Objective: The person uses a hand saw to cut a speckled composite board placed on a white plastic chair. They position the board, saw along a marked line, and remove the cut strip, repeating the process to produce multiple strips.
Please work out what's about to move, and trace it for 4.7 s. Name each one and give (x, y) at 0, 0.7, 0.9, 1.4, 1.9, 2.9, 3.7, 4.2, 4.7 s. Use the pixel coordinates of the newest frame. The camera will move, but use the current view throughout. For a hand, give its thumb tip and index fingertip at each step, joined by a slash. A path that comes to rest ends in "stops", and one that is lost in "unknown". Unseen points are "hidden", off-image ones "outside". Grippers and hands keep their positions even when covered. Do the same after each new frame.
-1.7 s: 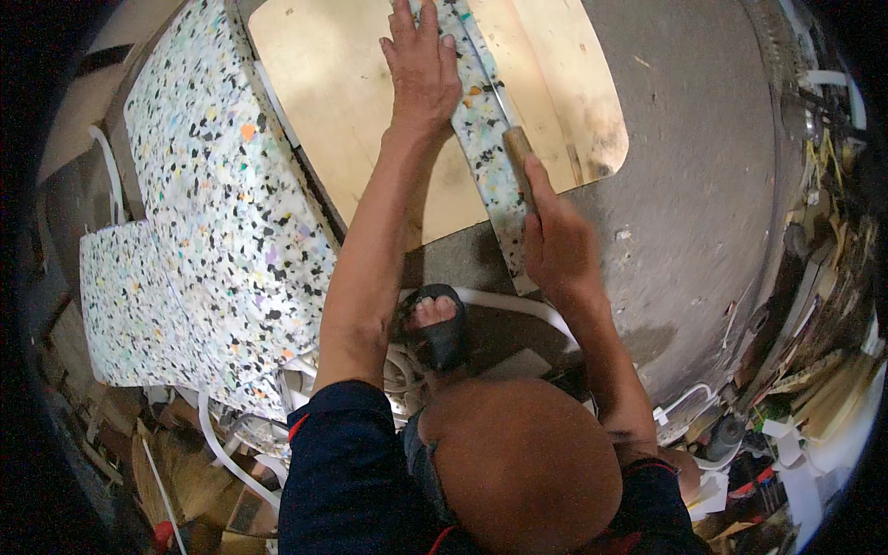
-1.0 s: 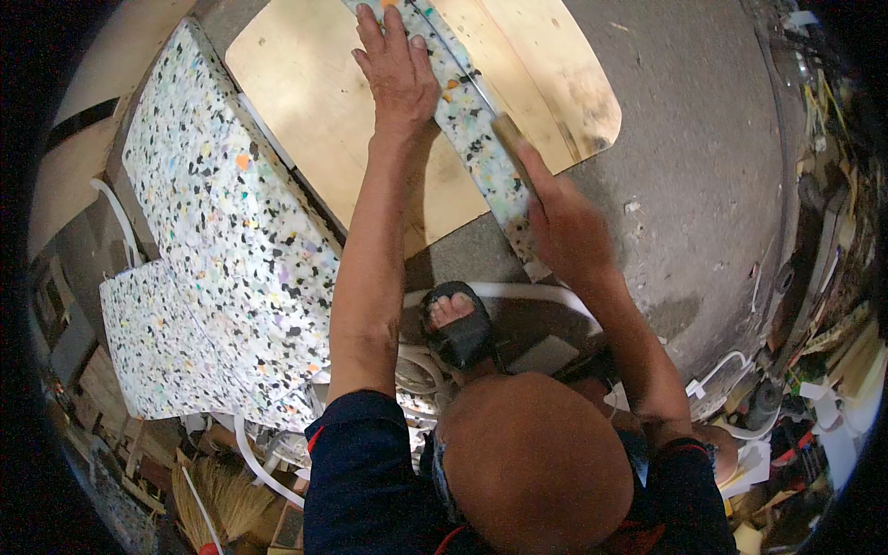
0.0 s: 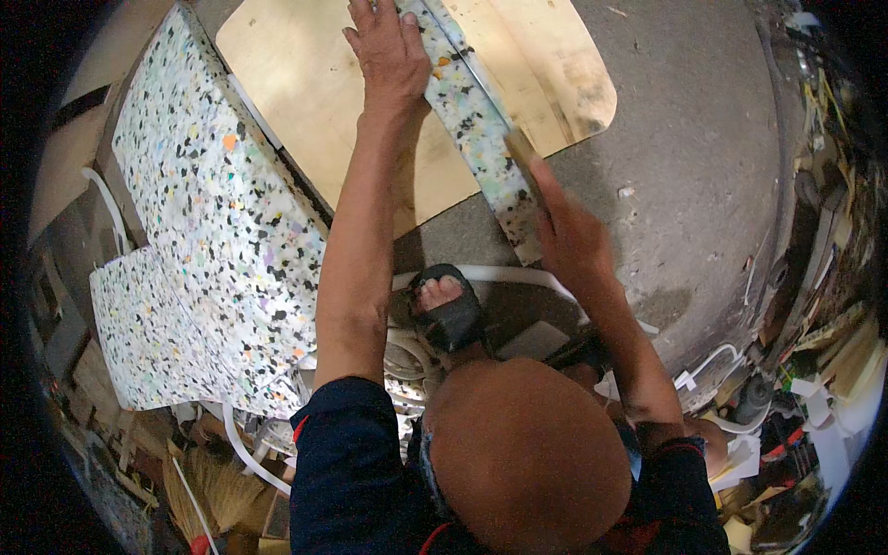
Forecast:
long knife with wooden handle: (499, 107) (491, 109) (511, 157) (478, 64) (492, 66) (524, 130) (505, 114) (516, 139) (516, 131)
wide speckled foam strip: (450, 80) (444, 78) (448, 76) outside (414, 14) (445, 44) (444, 51) (442, 48) (436, 43)
left hand: (401, 21)/outside (401, 18)/outside (402, 16)/outside (441, 65)/(402, 33) (443, 46)/(415, 15) (450, 53)/(414, 20) (446, 52)/(409, 21) (446, 52)/(409, 20) (470, 106)/(431, 71)
right hand: (542, 212)/(534, 158) (540, 223)/(535, 172) (553, 265)/(553, 216) (532, 178)/(524, 118) (546, 176)/(539, 114) (565, 233)/(560, 179) (548, 225)/(543, 167) (553, 240)/(554, 187) (560, 240)/(556, 186)

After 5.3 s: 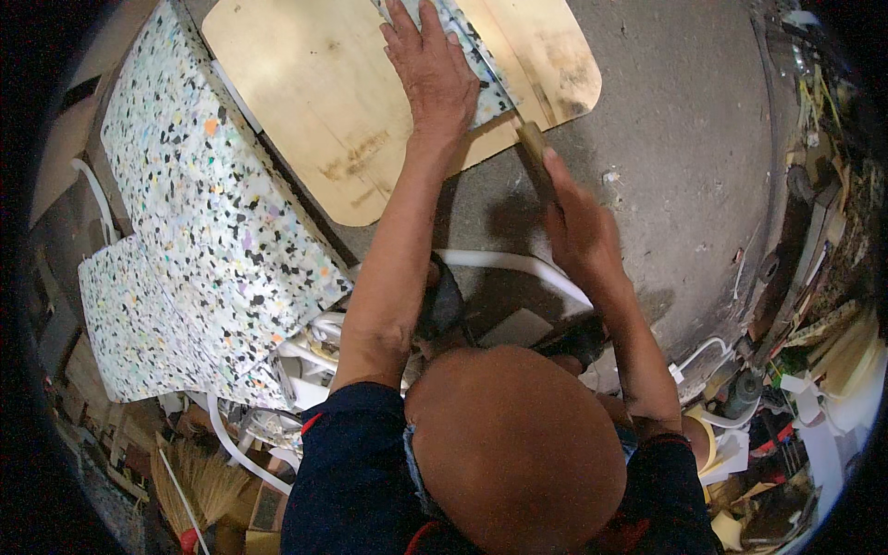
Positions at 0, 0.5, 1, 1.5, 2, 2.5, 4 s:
long knife with wooden handle: (511, 101) (511, 110) (509, 122) (511, 128) (509, 129) (503, 134) (501, 135)
wide speckled foam strip: (413, 11) (412, 4) outside outside outside outside (382, 51)
left hand: (451, 37)/(426, 3) (447, 36)/(420, 3) (447, 35)/(418, 1) (447, 36)/(415, 0) (443, 35)/(409, 1) (442, 35)/(409, 1) (462, 200)/(439, 184)
right hand: (552, 206)/(546, 151) (550, 211)/(542, 156) (548, 225)/(544, 170) (550, 232)/(544, 179) (546, 223)/(543, 176) (543, 230)/(538, 186) (557, 246)/(553, 197)

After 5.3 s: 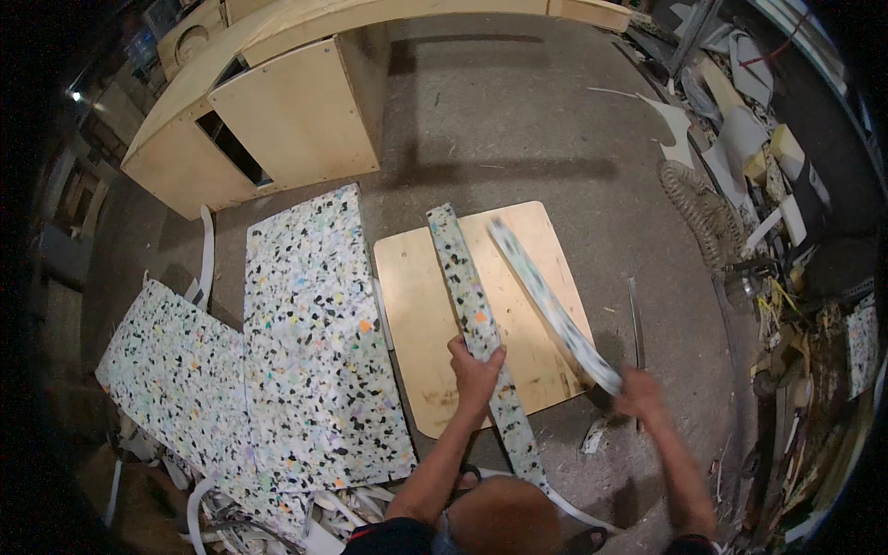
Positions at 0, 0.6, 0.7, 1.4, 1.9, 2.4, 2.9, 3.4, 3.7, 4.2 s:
wide speckled foam strip: (480, 330) (588, 63) (583, 55) outside outside (564, 4) (573, 3) (576, 11) (574, 12) (565, 16)
thin speckled foam strip: (549, 308) (684, 395) stops
left hand: (499, 345)/(466, 334) (635, 160)/(593, 134) (624, 81)/(579, 70) outside/(460, 4) (464, 11)/(440, 23) (446, 16)/outside (436, 23)/outside (430, 27)/outside (431, 28)/(437, 0) (612, 8)/(587, 7)
right hand: (619, 397)/(628, 382) (613, 235)/(648, 134) (659, 205)/(672, 107) (629, 8)/outside (599, 28)/outside (588, 27)/outside (667, 16)/(673, 24) (640, 9)/(633, 27) (637, 14)/(631, 30) (646, 28)/(638, 35)

